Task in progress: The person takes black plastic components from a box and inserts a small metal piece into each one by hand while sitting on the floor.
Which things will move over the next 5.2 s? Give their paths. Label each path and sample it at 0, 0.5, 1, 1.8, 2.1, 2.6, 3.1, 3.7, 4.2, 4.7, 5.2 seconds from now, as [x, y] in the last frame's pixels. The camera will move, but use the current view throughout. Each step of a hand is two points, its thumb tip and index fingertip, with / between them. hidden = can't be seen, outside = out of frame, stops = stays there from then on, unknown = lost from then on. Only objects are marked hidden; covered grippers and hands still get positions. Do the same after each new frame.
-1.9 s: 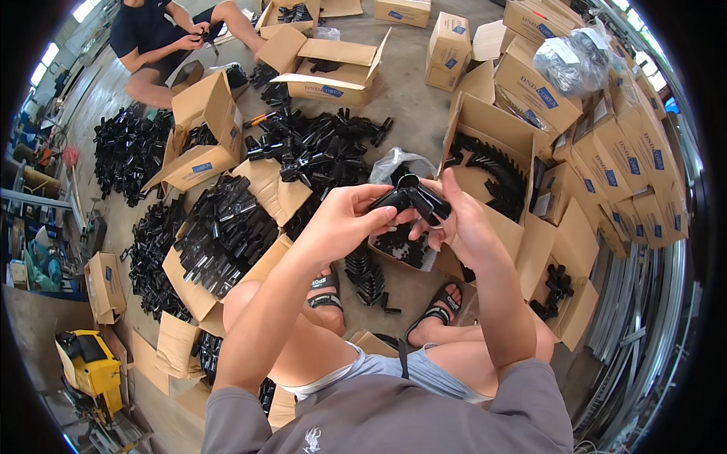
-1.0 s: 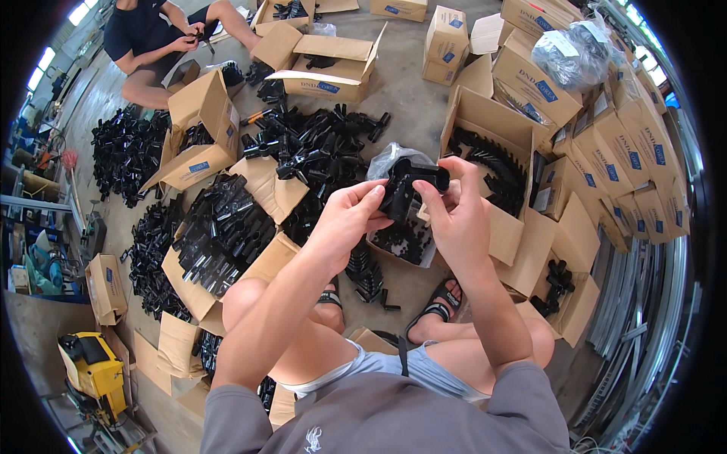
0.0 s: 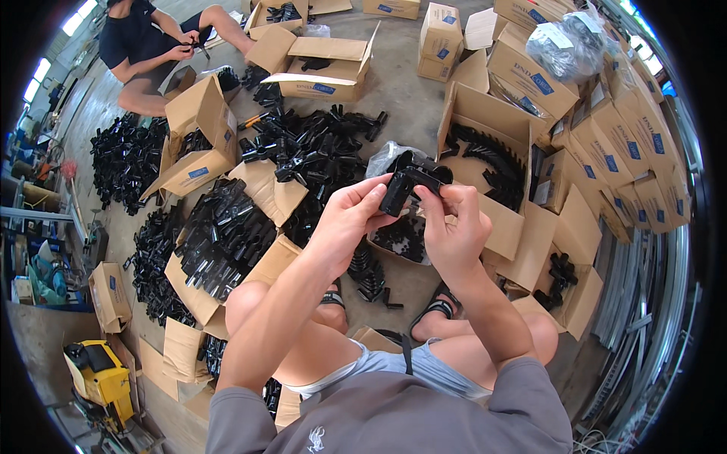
black pipe joint assembly: [409, 185] [407, 179] [395, 180] [358, 166] [377, 170] [385, 174] [398, 181] [400, 168] [374, 153] [376, 146] [383, 146]
left hand: [382, 184]/[396, 177] [380, 183]/[393, 171] [388, 199]/[393, 185] [355, 191]/[364, 187] [374, 197]/[381, 192] [382, 198]/[388, 193] [395, 195]/[394, 190] [391, 191]/[391, 186] [366, 178]/[362, 164] [372, 177]/[363, 157] [376, 176]/[365, 154]
right hand: [420, 189]/[438, 193] [415, 192]/[436, 198] [404, 183]/[422, 182] [395, 246]/[397, 242] [393, 239]/[400, 237] [393, 237]/[391, 237] [391, 240]/[395, 237] [391, 241]/[394, 234] [402, 178]/[401, 170] [381, 158]/[383, 150] [385, 154]/[387, 152]

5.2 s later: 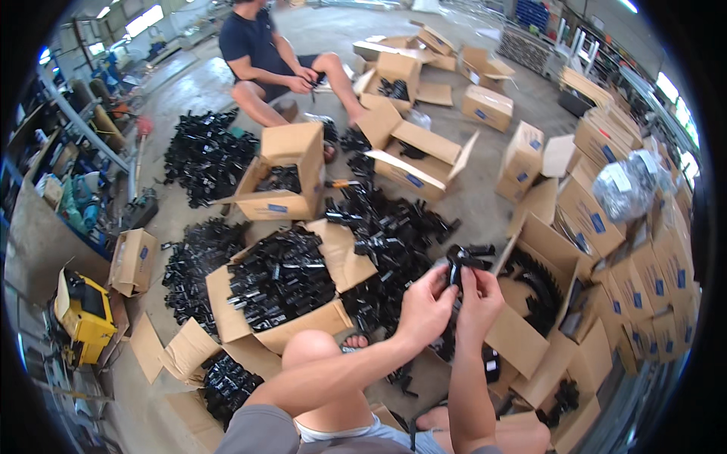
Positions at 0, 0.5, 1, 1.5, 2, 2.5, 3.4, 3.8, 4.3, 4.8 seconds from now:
black pipe joint assembly: [462, 261] [463, 263] [464, 268] [465, 270] [467, 271] [475, 281] [574, 383] hidden hidden hidden
left hand: [455, 287]/[450, 265] [453, 289]/[446, 267] [453, 292]/[449, 270] [455, 293]/[450, 271] [455, 295]/[449, 272] [463, 304]/[460, 279] [473, 323]/[477, 303] [457, 270]/[455, 288] [457, 293]/[457, 295] [449, 296]/[446, 288]
right hand: [467, 271]/[468, 270] [466, 277]/[470, 273] [465, 282]/[468, 279] [465, 278]/[470, 278] [468, 280]/[470, 282] [497, 287]/[501, 278] [614, 366]/[612, 363] [466, 373]/[467, 375] [390, 362]/[391, 354] [390, 336]/[389, 335]

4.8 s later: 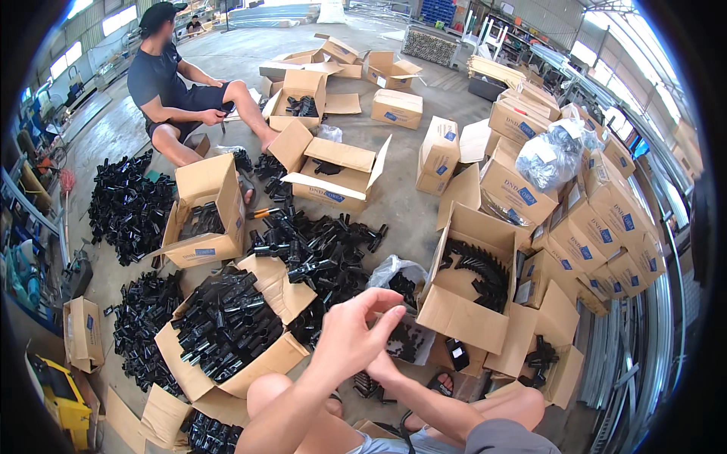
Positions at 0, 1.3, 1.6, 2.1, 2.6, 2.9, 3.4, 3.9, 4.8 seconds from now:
black pipe joint half-shell: hidden [379, 279] [376, 279] [389, 280] [394, 294] [396, 302] [406, 312] [407, 312] [414, 310]
black pipe joint half-shell: hidden hidden hidden [489, 268] [401, 313] [409, 312] [416, 320] [418, 320] [424, 315]
left hand: [401, 309]/[396, 302] [405, 297]/[405, 288] [406, 295]/[401, 283] [413, 299]/[403, 290] [408, 314]/[397, 302] [409, 325]/[400, 312] [417, 340]/[414, 325] [420, 342]/[414, 327] [421, 347]/[411, 328]
right hand: [352, 354]/[350, 353] [472, 290]/[476, 285] [480, 280]/[480, 278] [495, 267]/[501, 264] [413, 305]/[399, 304] [415, 313]/[411, 295] [422, 317]/[423, 300] [425, 318]/[426, 300] [434, 327]/[437, 307]

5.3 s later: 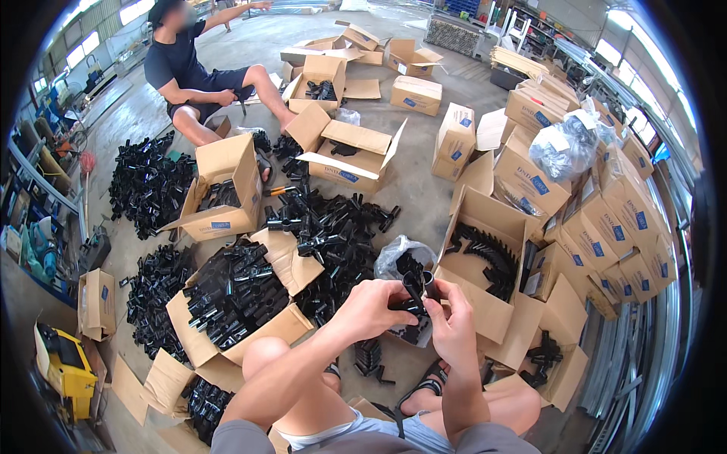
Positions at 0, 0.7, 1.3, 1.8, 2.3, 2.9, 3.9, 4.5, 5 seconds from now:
black pipe joint half-shell: [412, 288] [405, 315] [411, 277] [403, 276] [374, 258] [354, 241] [337, 228] [369, 246] [369, 243]
black pipe joint half-shell: [421, 289] [415, 312] [436, 282] [428, 284] [404, 266] [383, 244] [365, 235] [398, 242] [408, 250]
small black bolt: hidden hidden hidden hidden hidden hidden [412, 249] [410, 264] [406, 268]
left hand: [414, 322]/[406, 300] [397, 334]/[398, 314] [413, 291]/[406, 256] [411, 283]/[403, 248] [383, 265]/[374, 232] [365, 252]/[356, 218] [350, 238]/[342, 207] [361, 240]/[363, 223] [373, 247]/[362, 212]
right hand: [425, 301]/[432, 283] [408, 323]/[416, 304] [437, 287]/[431, 278] [429, 286]/[423, 282] [467, 263]/[454, 259] [403, 268]/[404, 269] [417, 248]/[419, 246] [403, 274]/[416, 275] [409, 274]/[417, 263]

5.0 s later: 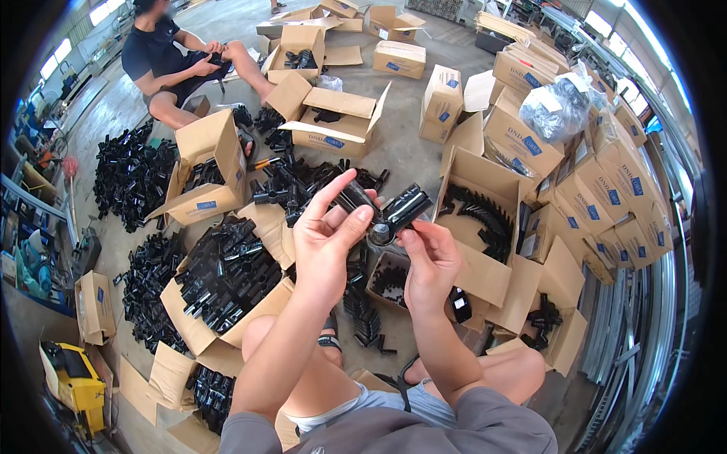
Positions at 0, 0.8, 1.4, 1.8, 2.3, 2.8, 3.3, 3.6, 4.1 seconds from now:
black pipe joint half-shell: [359, 205] [396, 228] [397, 245] [406, 248] [393, 254] [381, 252] [382, 242] [384, 236] [382, 227]
black pipe joint half-shell: [402, 210] [421, 224] [413, 240] [418, 243] [402, 238] [383, 226] [378, 215] [379, 212] [389, 210]
left hand: [364, 208]/[349, 173] [399, 244]/[395, 203] [407, 259]/[410, 222] [404, 267]/[408, 233] [386, 246]/[390, 244] [370, 235]/[378, 232] [364, 224]/[368, 220] [368, 221]/[369, 217] [381, 229]/[371, 215]
right hand: [405, 236]/[413, 224] [418, 239]/[422, 229] [426, 243]/[411, 239] [426, 241]/[417, 242] [404, 242]/[401, 244] [404, 250]/[398, 262] [396, 286]/[394, 283] [394, 278]/[396, 275] [399, 231]/[401, 220]

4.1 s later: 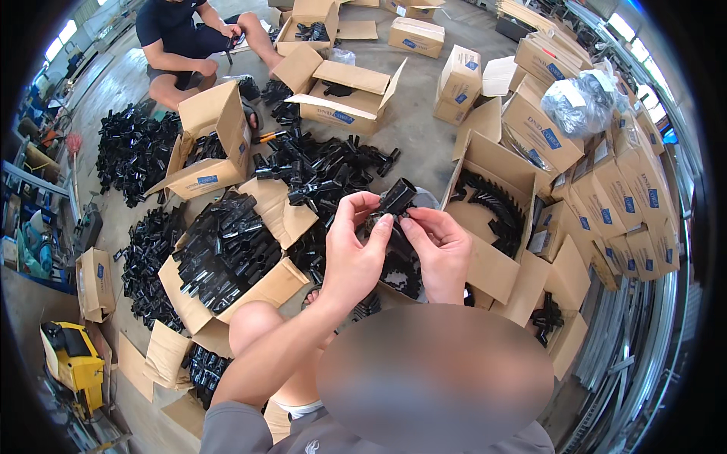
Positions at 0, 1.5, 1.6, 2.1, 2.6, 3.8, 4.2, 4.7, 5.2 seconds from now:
black pipe joint half-shell: [389, 216] [381, 219] [378, 219] [379, 218] [380, 220] [388, 218] [400, 226] [406, 216] [382, 210]
black pipe joint half-shell: [398, 197] [398, 200] [396, 201] [399, 201] [400, 202] [406, 207] [419, 208] [431, 206] [405, 204]
left hand: [388, 218]/[377, 202] [389, 222]/[375, 201] [389, 222]/[375, 202] [390, 222]/[377, 202] [389, 223]/[377, 203] [393, 227]/[382, 203] [421, 252]/[412, 227] [416, 241]/[410, 218] [386, 233]/[379, 210]
right hand: [407, 221]/[410, 209] [403, 221]/[403, 221] [402, 222]/[403, 221] [404, 223]/[406, 218] [405, 226]/[406, 218] [426, 208]/[425, 190] [442, 209]/[433, 196] [449, 213]/[443, 205] [450, 204]/[441, 199]

